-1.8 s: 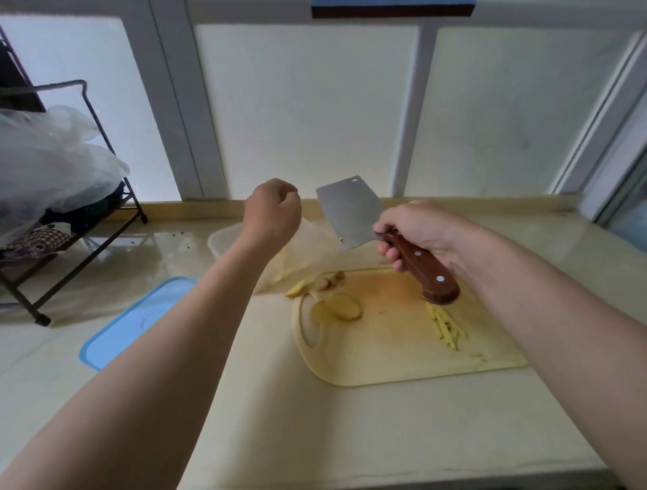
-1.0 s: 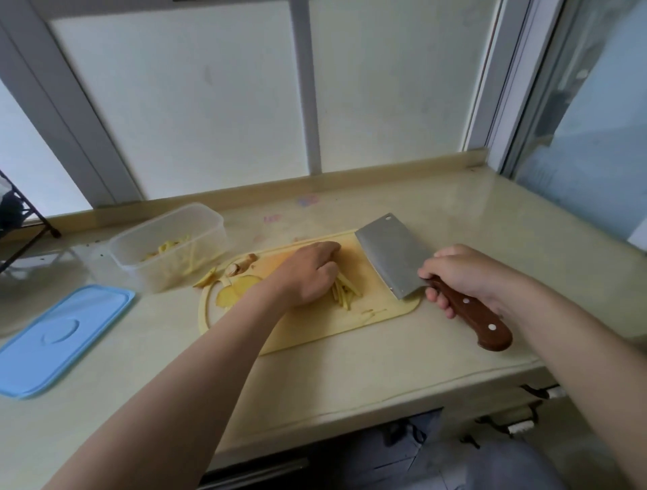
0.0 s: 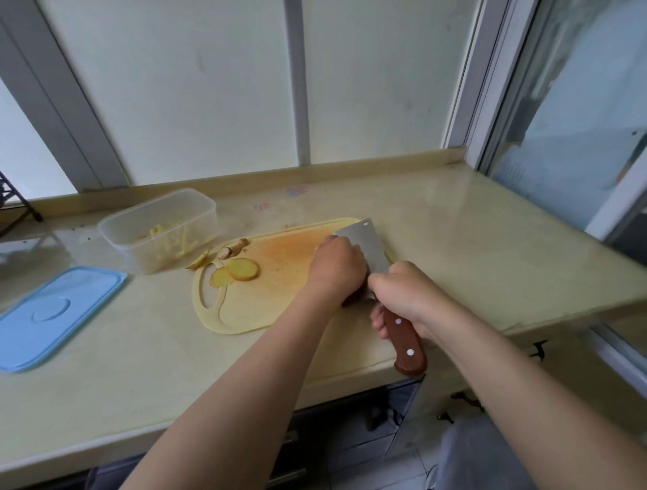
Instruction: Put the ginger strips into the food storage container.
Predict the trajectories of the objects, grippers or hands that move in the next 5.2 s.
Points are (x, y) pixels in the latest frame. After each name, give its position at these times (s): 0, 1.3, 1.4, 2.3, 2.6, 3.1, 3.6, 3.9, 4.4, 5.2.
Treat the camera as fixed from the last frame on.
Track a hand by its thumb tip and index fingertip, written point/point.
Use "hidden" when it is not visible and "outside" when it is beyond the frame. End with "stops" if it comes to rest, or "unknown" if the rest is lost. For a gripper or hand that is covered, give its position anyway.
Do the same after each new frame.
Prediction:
cleaver with brown wooden handle: (373, 261) (176, 192) (170, 194) (326, 213) (350, 230) (383, 236) (372, 238) (372, 237) (364, 238) (363, 227)
thick oval ginger slice: (242, 269) (242, 269) (242, 269) (242, 269) (250, 265) (344, 263) (346, 262) (354, 263) stops
left hand: (349, 247)/(347, 262) (163, 187)/(174, 198) (156, 194)/(170, 204) (252, 253)/(259, 232) (251, 277)/(263, 249) (344, 278)/(348, 251) (333, 270)/(340, 270) (342, 263)/(341, 272) stops
right hand: (377, 289)/(374, 295) (181, 213)/(166, 214) (180, 218)/(165, 218) (340, 226)/(340, 224) (368, 244)/(365, 245) (403, 248)/(397, 254) (391, 244)/(384, 241) (388, 243)/(367, 221) (379, 254)/(348, 193) (376, 247)/(354, 181)

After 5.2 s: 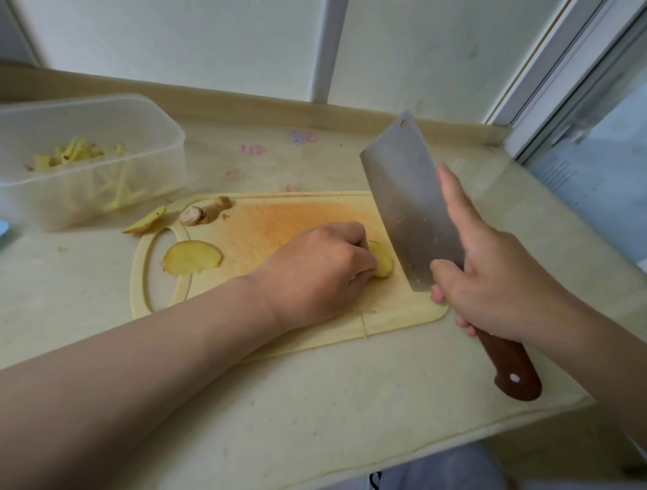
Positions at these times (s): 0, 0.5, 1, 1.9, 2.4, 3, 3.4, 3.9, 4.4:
cleaver with brown wooden handle: (425, 224) (393, 222) (404, 229) (387, 222) (410, 229) (413, 224) (381, 227) (402, 225) (368, 215)
left hand: (369, 268)/(364, 278) (369, 267)/(367, 280) (363, 265)/(356, 278) (359, 266)/(354, 277) (365, 263)/(353, 274) (360, 263)/(349, 273) (354, 266)/(344, 278) (358, 261)/(348, 272) (355, 264)/(349, 273)
right hand: (433, 257)/(435, 149) (420, 249)/(380, 155) (425, 261)/(399, 160) (412, 244)/(369, 154) (431, 268)/(414, 161) (428, 263)/(424, 154) (409, 251)/(361, 159) (422, 263)/(413, 155) (400, 245)/(362, 146)

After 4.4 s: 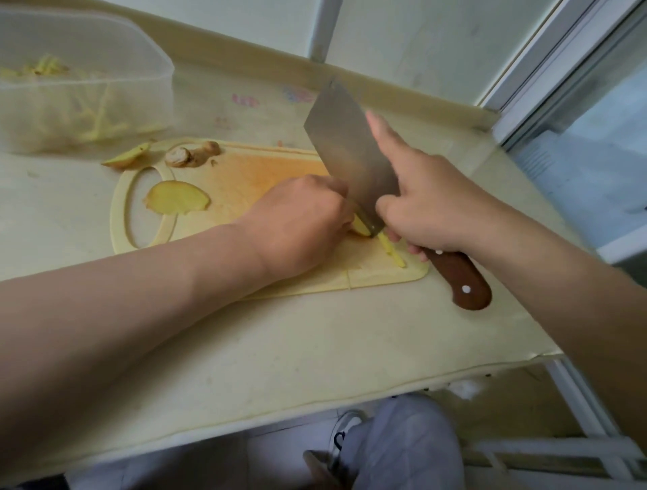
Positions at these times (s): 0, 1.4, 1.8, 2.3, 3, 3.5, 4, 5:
cleaver with brown wooden handle: (362, 172) (361, 179) (387, 190) (351, 173) (362, 183) (380, 172) (362, 183) (363, 179)
left hand: (345, 220)/(337, 231) (347, 216)/(334, 227) (351, 215)/(341, 219) (352, 206)/(339, 214) (344, 208)/(337, 218) (346, 209)/(335, 214) (345, 204)/(340, 209) (338, 203)/(330, 214)
right hand: (390, 204)/(362, 100) (390, 204)/(352, 105) (410, 231)/(397, 119) (384, 203)/(342, 105) (390, 208)/(350, 111) (399, 221)/(401, 105) (388, 212)/(361, 110) (389, 218)/(365, 107)

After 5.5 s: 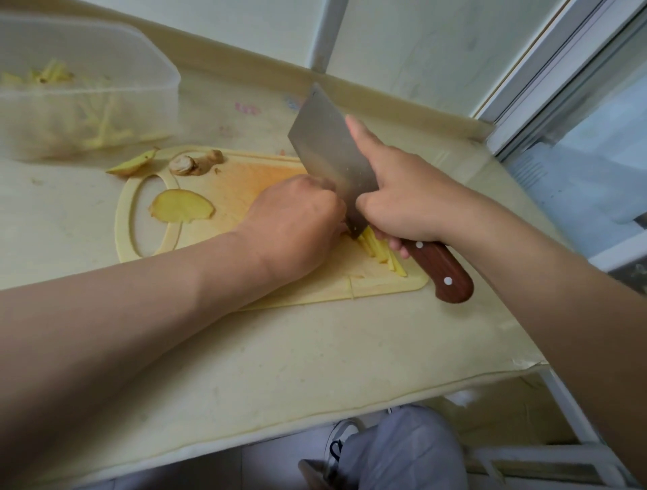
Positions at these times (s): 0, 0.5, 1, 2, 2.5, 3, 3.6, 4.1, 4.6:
cleaver with brown wooden handle: (344, 170) (359, 168) (444, 222) (395, 243) (382, 220) (335, 170) (147, 64) (175, 79) (191, 87)
bunch of ginger strips: (381, 251) (381, 251) (381, 251) (370, 227) (360, 197) (312, 161) (113, 34) (60, 80) hidden
left hand: (343, 217)/(339, 216) (346, 222)/(340, 231) (349, 221)/(338, 209) (376, 248)/(341, 217) (372, 213)/(345, 184) (357, 180)/(325, 126) (149, 38)/(140, 48) (4, 29)/(46, 41) (44, 42)/(119, 39)
right hand: (375, 201)/(344, 106) (385, 194)/(369, 112) (454, 246)/(453, 180) (403, 266)/(401, 200) (386, 240)/(385, 183) (341, 203)/(330, 142) (156, 92)/(126, 57) (202, 106)/(169, 65) (225, 114)/(184, 64)

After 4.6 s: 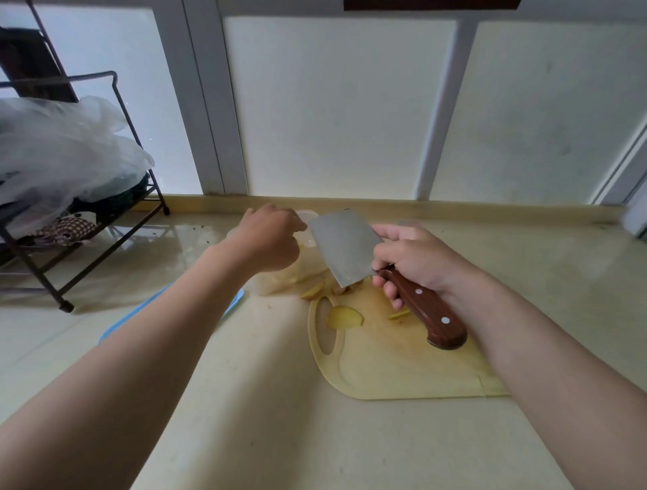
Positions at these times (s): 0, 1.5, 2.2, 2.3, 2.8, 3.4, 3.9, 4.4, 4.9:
cleaver with brown wooden handle: (356, 253) (525, 333) (523, 326) (520, 324) (557, 339) (494, 348) (481, 332) (355, 219) (355, 232)
single ginger strip: (399, 314) hidden hidden hidden hidden (450, 336) (452, 319) hidden hidden
left hand: (281, 236)/(308, 223) (464, 359)/(482, 366) (461, 366)/(478, 371) (461, 367)/(475, 368) (438, 339)/(436, 333) (426, 323)/(439, 320) (457, 315)/(450, 305) (324, 207)/(332, 213) (270, 225)/(284, 231)
right hand: (374, 263)/(353, 242) (541, 352)/(536, 325) (544, 348)/(531, 308) (542, 347)/(531, 299) (577, 359)/(563, 308) (506, 365)/(495, 344) (489, 353)/(478, 315) (360, 237)/(351, 222) (368, 246)/(357, 225)

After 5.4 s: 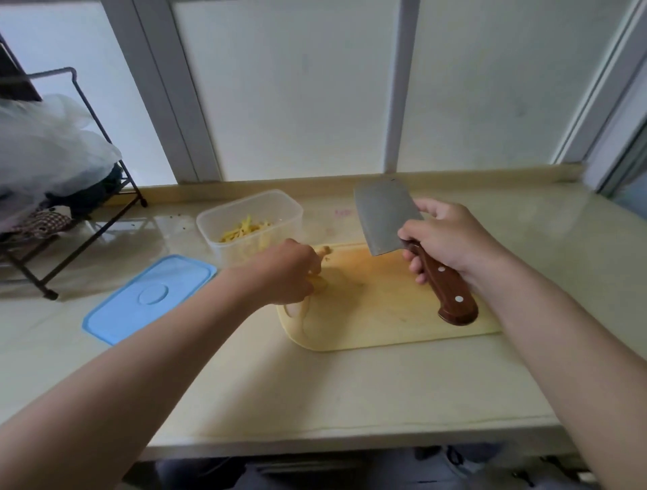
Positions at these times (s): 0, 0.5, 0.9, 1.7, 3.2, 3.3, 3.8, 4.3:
cleaver with brown wooden handle: (392, 222) (473, 256) (474, 268) (465, 272) (455, 257) (452, 260) (444, 242) (424, 245)
thin half-round ginger slice: (315, 282) (413, 283) (428, 302) (434, 286) stops
left hand: (312, 280)/(322, 266) (412, 277)/(403, 272) (416, 307)/(421, 309) (425, 288)/(424, 297) (419, 282)/(417, 290) stops
right hand: (404, 236)/(397, 206) (493, 269)/(473, 235) (505, 281)/(471, 244) (481, 288)/(464, 218) (472, 278)/(460, 210) (471, 279)/(450, 214) (460, 268)/(456, 201) (447, 258)/(420, 203)

